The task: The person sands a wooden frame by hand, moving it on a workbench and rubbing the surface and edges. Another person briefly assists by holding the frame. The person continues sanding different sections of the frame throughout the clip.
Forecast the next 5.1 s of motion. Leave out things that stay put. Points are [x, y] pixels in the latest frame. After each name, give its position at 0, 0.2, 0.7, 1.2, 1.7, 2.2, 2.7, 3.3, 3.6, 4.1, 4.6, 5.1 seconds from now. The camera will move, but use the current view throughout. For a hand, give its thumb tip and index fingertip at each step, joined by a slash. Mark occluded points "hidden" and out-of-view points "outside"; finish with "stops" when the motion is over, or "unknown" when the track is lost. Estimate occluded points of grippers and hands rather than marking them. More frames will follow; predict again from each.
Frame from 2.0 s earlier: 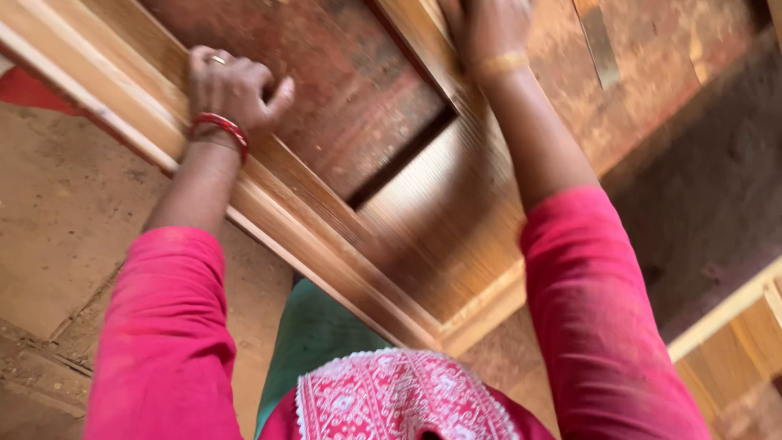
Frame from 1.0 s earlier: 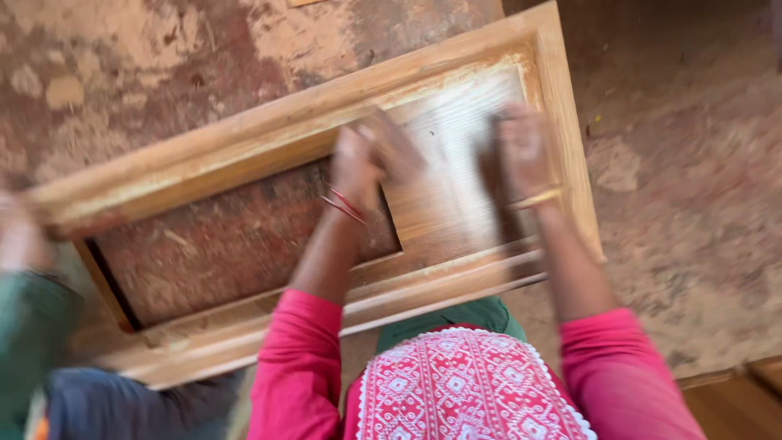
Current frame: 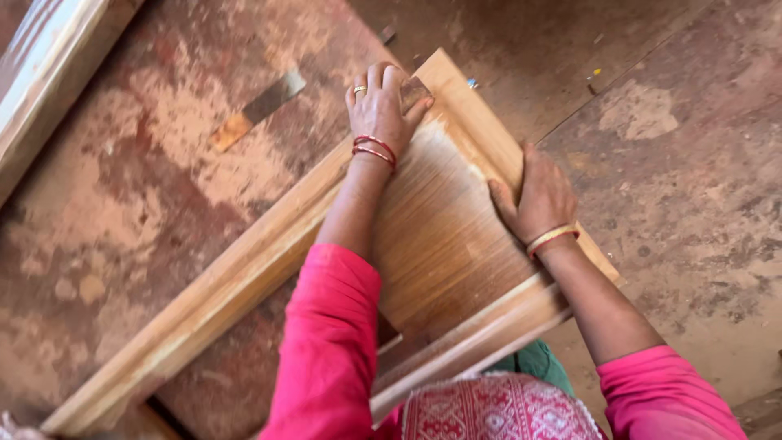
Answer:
wooden panel frame with rectangular cutout: [379, 269] [363, 279] [363, 282] [361, 271] [365, 273] [370, 282] [364, 281] [365, 276] [368, 273] [370, 268] [373, 277] [378, 286]
brown sandpaper block: [401, 98] [356, 152] [365, 140] [380, 96] [421, 80] [415, 95] [396, 111] [405, 88] [378, 120] [393, 98] [418, 83] [417, 92]
left hand: [425, 108]/[395, 80] [389, 145]/[360, 113] [399, 134]/[374, 110] [418, 113]/[394, 74] [431, 100]/[414, 51] [427, 106]/[413, 69] [426, 109]/[415, 69] [421, 96]/[417, 52] [412, 114]/[400, 74] [420, 109]/[406, 67] [436, 99]/[421, 54] [434, 108]/[418, 60]

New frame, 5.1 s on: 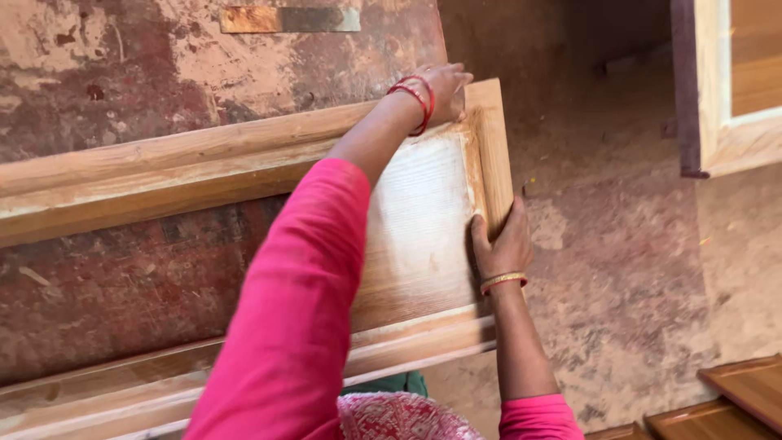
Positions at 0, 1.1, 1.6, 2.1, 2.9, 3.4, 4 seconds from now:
wooden panel frame with rectangular cutout: [318, 251] [320, 238] [321, 236] [323, 238] stops
brown sandpaper block: [447, 95] [409, 89] [432, 94] [447, 96] [451, 92] [423, 99] [448, 90]
left hand: [455, 117]/[462, 70] [444, 105]/[445, 61] [439, 95]/[461, 70] [447, 92]/[472, 63] [454, 106]/[471, 67] [450, 104]/[464, 65] [446, 93]/[471, 62]

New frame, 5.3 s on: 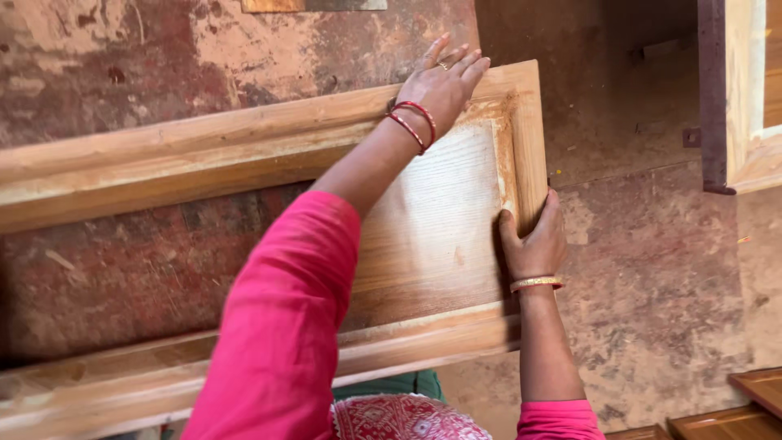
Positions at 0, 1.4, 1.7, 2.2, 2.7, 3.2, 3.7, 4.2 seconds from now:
wooden panel frame with rectangular cutout: [330, 232] [338, 238] [339, 230] [347, 228] [336, 227] [328, 244] [349, 229] [345, 234]
brown sandpaper block: [445, 88] [406, 98] [455, 81] [436, 92] [326, 60] [420, 192] [536, 186] [540, 176]
left hand: [451, 98]/[471, 55] [434, 93]/[459, 61] [464, 83]/[496, 47] [471, 97]/[489, 51] [356, 22]/[347, 17] [398, 166]/[399, 146] [160, 99]/[158, 97] [171, 102]/[169, 112]
right hand: [506, 212]/[554, 188] [508, 210]/[554, 187] [509, 210]/[553, 186] [507, 212]/[552, 187] [512, 207]/[556, 183] [434, 188]/[439, 164] [513, 175]/[544, 177] [519, 123]/[545, 118]

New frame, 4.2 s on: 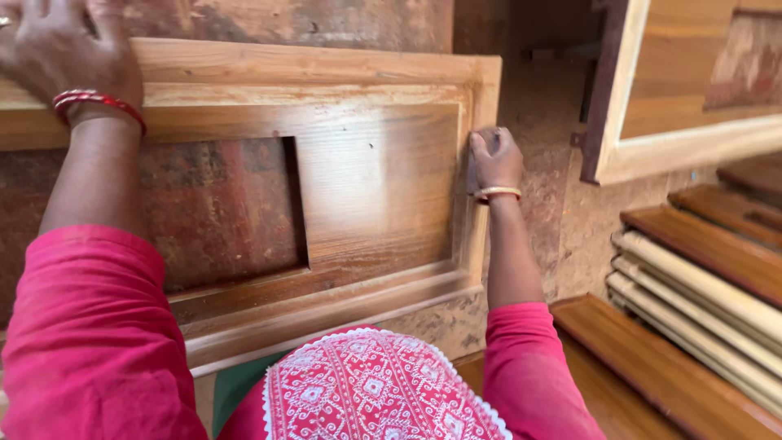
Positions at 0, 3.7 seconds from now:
brown sandpaper block: [484, 156] [491, 109]
right hand: [475, 108]/[493, 107] [484, 76]/[495, 80]

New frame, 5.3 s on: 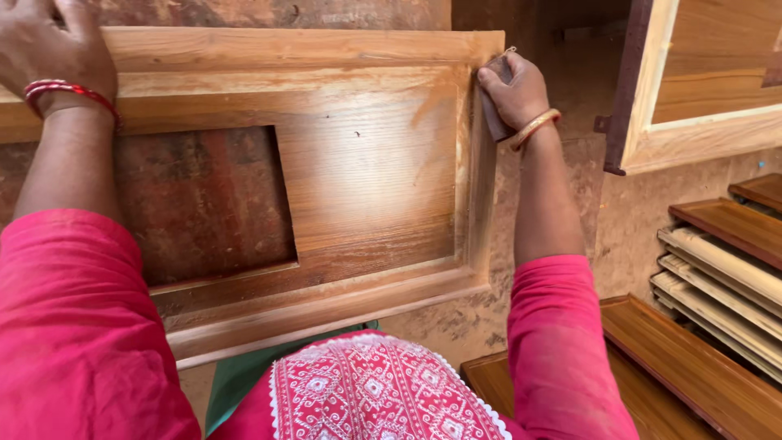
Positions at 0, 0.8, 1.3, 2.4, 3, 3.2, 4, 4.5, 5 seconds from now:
wooden panel frame with rectangular cutout: [299, 183] [301, 185] [307, 183] [307, 191] [304, 189] [308, 188] [302, 201] [313, 197] [336, 195]
brown sandpaper block: [497, 98] [492, 94] [498, 98] [502, 119] [501, 106] [505, 92] [400, 140] [425, 65] [461, 74]
left hand: [69, 9]/[67, 21] outside/[77, 18] [73, 20]/[81, 23] [84, 46]/[85, 38] [83, 42]/[86, 38] [82, 41]/[86, 35] [336, 102]/[331, 85] [437, 77]/[421, 47] [468, 83]/[466, 64]
right hand: [482, 71]/[492, 67] [493, 57]/[512, 53] [487, 63]/[499, 60] [506, 96]/[513, 97] [490, 76]/[506, 79] [501, 63]/[512, 66] [419, 123]/[417, 115] [474, 150]/[498, 139] [479, 153]/[499, 146]

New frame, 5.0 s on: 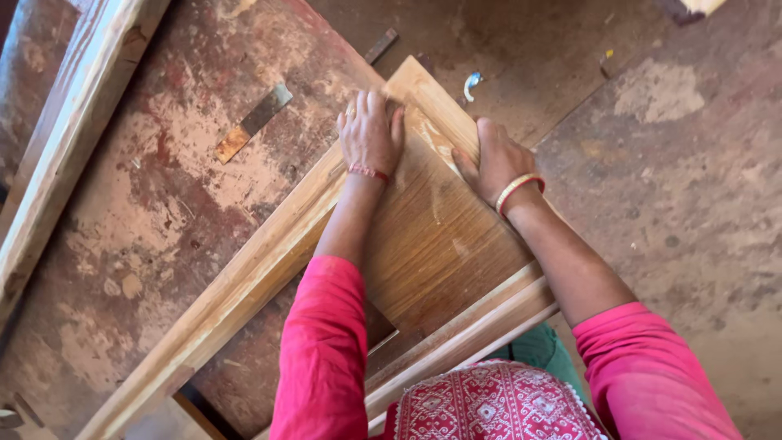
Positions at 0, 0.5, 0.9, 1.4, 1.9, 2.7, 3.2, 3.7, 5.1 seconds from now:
wooden panel frame with rectangular cutout: [367, 269] [360, 274] [365, 277] [367, 275] [364, 286] [319, 315] [365, 300] hidden [275, 409]
brown sandpaper block: [384, 117] [368, 131] [365, 123] [374, 99] [383, 97] [363, 222] [347, 170] [263, 223] [203, 311]
left hand: [396, 116]/[380, 108] [392, 119]/[375, 110] [392, 113]/[369, 97] [402, 107]/[378, 90] [400, 100]/[378, 86] [344, 236]/[337, 230] outside unknown
right hand: [453, 155]/[476, 128] [451, 155]/[473, 124] [452, 153]/[477, 124] [454, 152]/[477, 127] [457, 150]/[479, 122] [364, 216]/[358, 191] [341, 178]/[336, 166] [278, 245]/[241, 230] [206, 330]/[178, 306]

